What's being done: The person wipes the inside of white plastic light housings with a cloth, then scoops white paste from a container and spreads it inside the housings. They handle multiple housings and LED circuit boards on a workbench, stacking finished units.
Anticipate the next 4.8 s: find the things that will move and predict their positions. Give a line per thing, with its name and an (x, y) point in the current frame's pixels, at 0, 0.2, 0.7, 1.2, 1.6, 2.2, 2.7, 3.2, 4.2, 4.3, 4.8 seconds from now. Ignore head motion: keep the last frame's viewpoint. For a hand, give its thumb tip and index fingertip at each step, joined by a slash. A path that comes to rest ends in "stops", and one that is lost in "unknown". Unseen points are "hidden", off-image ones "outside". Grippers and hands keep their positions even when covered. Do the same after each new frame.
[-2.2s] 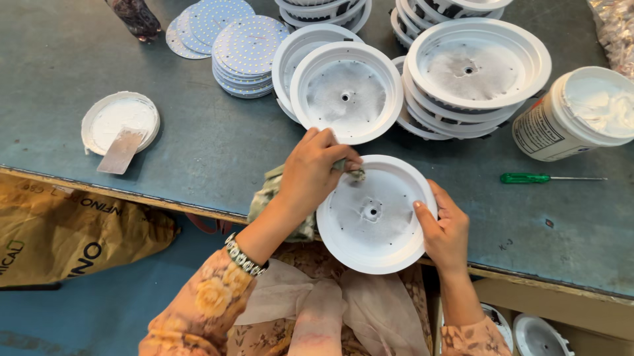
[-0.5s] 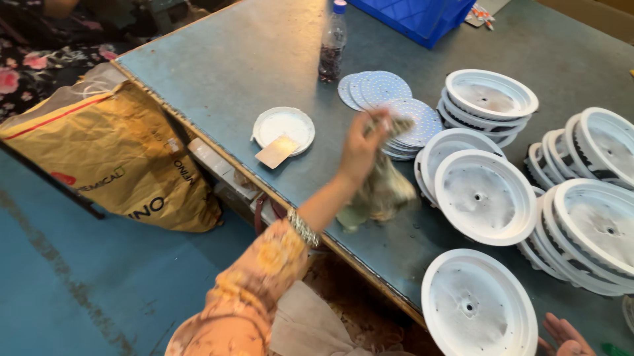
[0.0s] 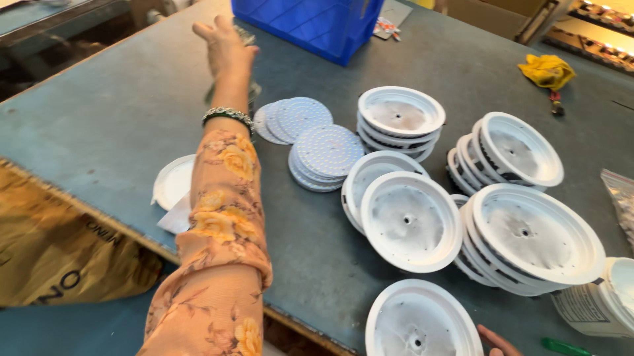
green patterned cloth: (248, 89) (213, 84) (404, 298) outside outside outside (285, 300) (287, 300) (292, 300) (288, 301) (340, 291)
white round light housing: (421, 331) (421, 331) (421, 331) (421, 331) (421, 331) (421, 331) (421, 331) (421, 331) (421, 331) (421, 331) (419, 293)
clear bottle with blue cap: (244, 40) (248, 30) (447, 317) outside outside (435, 312) (304, 136) (243, 103) (234, 111) stops
left hand: (257, 46)/(221, 16) (248, 31)/(242, 15) (413, 284)/(437, 256) (380, 342)/(405, 325) (380, 354)/(403, 333) (340, 306)/(357, 285) (295, 250)/(293, 230) (306, 253)/(308, 246) (307, 253)/(307, 230) (297, 251)/(299, 226) (348, 247)/(357, 232)
right hand: (489, 321)/(479, 307) (491, 334)/(484, 319) outside/(532, 332) outside/(518, 347) outside/(501, 346) (443, 323)/(442, 269) (312, 147)/(326, 120) (252, 112)/(271, 97) (419, 227)/(429, 217) (460, 257)/(466, 250) (447, 294)/(454, 273)

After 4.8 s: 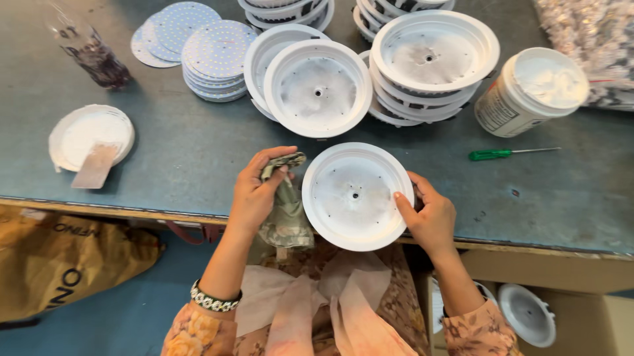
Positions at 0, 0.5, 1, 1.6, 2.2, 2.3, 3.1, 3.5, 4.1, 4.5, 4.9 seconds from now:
green patterned cloth: (286, 213) (311, 243) (296, 248) (299, 243) (270, 203) (292, 247) (238, 218) (293, 245) (285, 257) (301, 233) (308, 240)
white round light housing: (357, 196) (377, 220) (372, 229) stops
left hand: (286, 169)/(292, 152) (323, 205)/(331, 196) (326, 199)/(336, 193) (336, 190)/(343, 189) (353, 180)/(361, 181) (327, 201)/(335, 203) (325, 202)/(334, 201) (318, 199)/(328, 199) (293, 234)/(306, 228) (316, 210)/(308, 199) (322, 209)/(320, 197)
right hand: (398, 194)/(405, 173) (417, 220)/(424, 194) (411, 220)/(412, 197) (413, 221)/(415, 198) (413, 221)/(417, 199) (414, 222)/(417, 200) (413, 222)/(416, 201) stops

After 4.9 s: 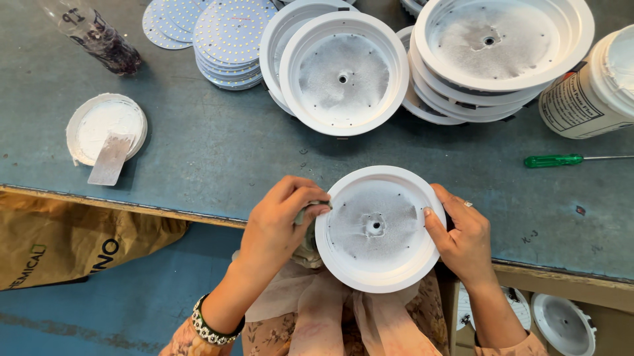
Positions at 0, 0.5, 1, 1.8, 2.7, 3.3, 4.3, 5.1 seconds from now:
green patterned cloth: (309, 247) (304, 238) (303, 250) (267, 204) (293, 250) (250, 215) (296, 272) (245, 257)
left hand: (324, 210)/(319, 197) (355, 177)/(350, 171) (338, 191)/(330, 184) (363, 173)/(358, 167) (334, 197)/(328, 190) (358, 180)/(350, 170) (318, 231)/(310, 226) (319, 261)/(315, 255)

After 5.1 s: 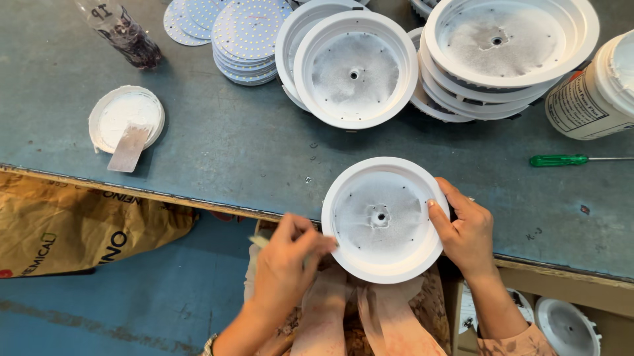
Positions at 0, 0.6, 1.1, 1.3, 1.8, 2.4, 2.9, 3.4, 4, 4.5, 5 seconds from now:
green patterned cloth: (260, 242) (360, 259) (401, 256) (398, 251) (359, 241) (336, 232) (252, 257) (326, 242) (321, 158) (351, 236) (393, 235)
white round light housing: (383, 219) (375, 202) (355, 202) (357, 198) (370, 200) (376, 200) (380, 204) (377, 211) (380, 206) (441, 187) (402, 170)
left hand: (329, 248)/(326, 242) (440, 246)/(442, 242) (430, 182)/(423, 179) (412, 171)/(405, 170) (373, 150)/(366, 151) (325, 174)/(317, 177) (274, 218)/(275, 214) (326, 209)/(329, 198) (321, 173)/(322, 164) (329, 180)/(330, 172) (432, 306)/(437, 217)
right hand: (429, 204)/(434, 179) (445, 192)/(429, 184) (407, 229)/(424, 185) (406, 210)/(419, 177) (412, 208)/(422, 179) (417, 205)/(426, 177) (421, 205)/(429, 182) (419, 215)/(427, 184) (423, 201)/(430, 174) (489, 224)/(516, 200) (443, 223)/(408, 204)

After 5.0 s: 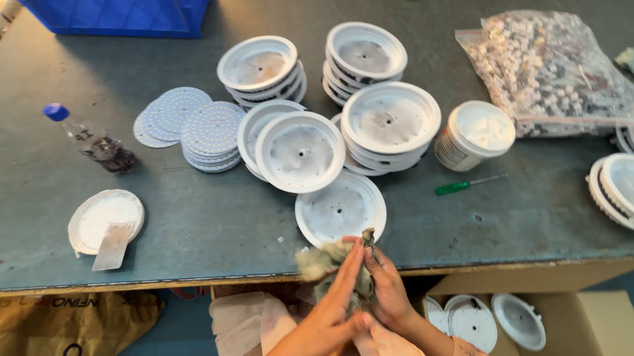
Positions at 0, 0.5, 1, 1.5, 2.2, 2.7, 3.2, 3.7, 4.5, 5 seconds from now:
green patterned cloth: (332, 269) (458, 205) (455, 197) (455, 197) (455, 197) (455, 197) (455, 197) (502, 203) (512, 209) (512, 209)
white round light housing: (340, 210) (340, 210) (340, 210) (340, 210) (340, 210) (340, 210) (340, 210) (340, 210) (340, 210) (332, 239)
green screwdriver: (465, 185) (465, 185) (465, 185) (465, 185) (465, 185) (465, 185) (465, 185) (491, 182) stops
short stack of white housings: (292, 146) (292, 146) (303, 143) (312, 120) (352, 108) (348, 91) stops
stack of white housings: (388, 127) (388, 127) (400, 137) (398, 105) (428, 80) (436, 70) stops
stack of white housings: (265, 86) (265, 86) (265, 86) (262, 79) (273, 75) (269, 76) (257, 73) (323, 143) (384, 183) (385, 182)
white round light housing: (258, 63) (258, 63) (258, 63) (262, 49) (271, 45) (267, 45) (253, 42) (324, 108) (389, 153) (397, 156)
stack of white housings: (364, 59) (364, 59) (364, 59) (350, 50) (360, 39) (357, 26) stops
left hand: (369, 315)/(363, 247) (282, 217)/(252, 170) (287, 147)/(266, 134) (300, 124)/(275, 113) (344, 124)/(321, 113) (246, 75)/(237, 83) (238, 73)/(227, 76) (285, 118)/(298, 128) (350, 151)/(345, 151) (313, 206)/(318, 191)
right hand: (373, 249)/(347, 240) (430, 227)/(454, 194) (414, 166)/(397, 163) (419, 127)/(408, 128) (417, 127)/(426, 119) (407, 212)/(410, 195) (393, 210)/(393, 197) (428, 213)/(441, 195) (419, 171)/(405, 163) (424, 172)/(415, 161)

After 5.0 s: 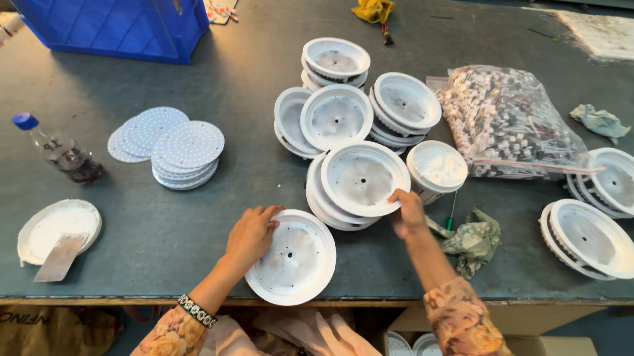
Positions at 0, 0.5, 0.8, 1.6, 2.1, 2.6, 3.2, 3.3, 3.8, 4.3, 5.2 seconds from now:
flat metal scraper: (59, 258) (59, 258) (59, 258) (59, 258) (59, 258) (58, 256) (86, 233) (123, 229) (272, 206) (504, 154) (463, 158)
stack of white housings: (349, 203) (343, 189) (349, 185) (341, 183) stops
white round light housing: (365, 179) (367, 161) (385, 163) (355, 153) (350, 102) (343, 109) (332, 111) stops
left hand: (279, 224)/(284, 209) (258, 211)/(260, 214) (171, 227)/(173, 240) (60, 299)/(63, 305) (22, 304)/(30, 299) (43, 270)/(47, 282) (94, 262)/(99, 275) (132, 258)/(135, 272) (237, 266)/(236, 256) stops
right hand: (390, 195)/(382, 184) (399, 173)/(390, 165) (402, 184)/(398, 171) (387, 154)/(390, 135) (365, 102)/(370, 93) (369, 122)/(390, 100) (194, 264)/(178, 246) (165, 276)/(140, 258) (291, 203)/(291, 191) (508, 160)/(520, 161) (474, 163)/(472, 155)

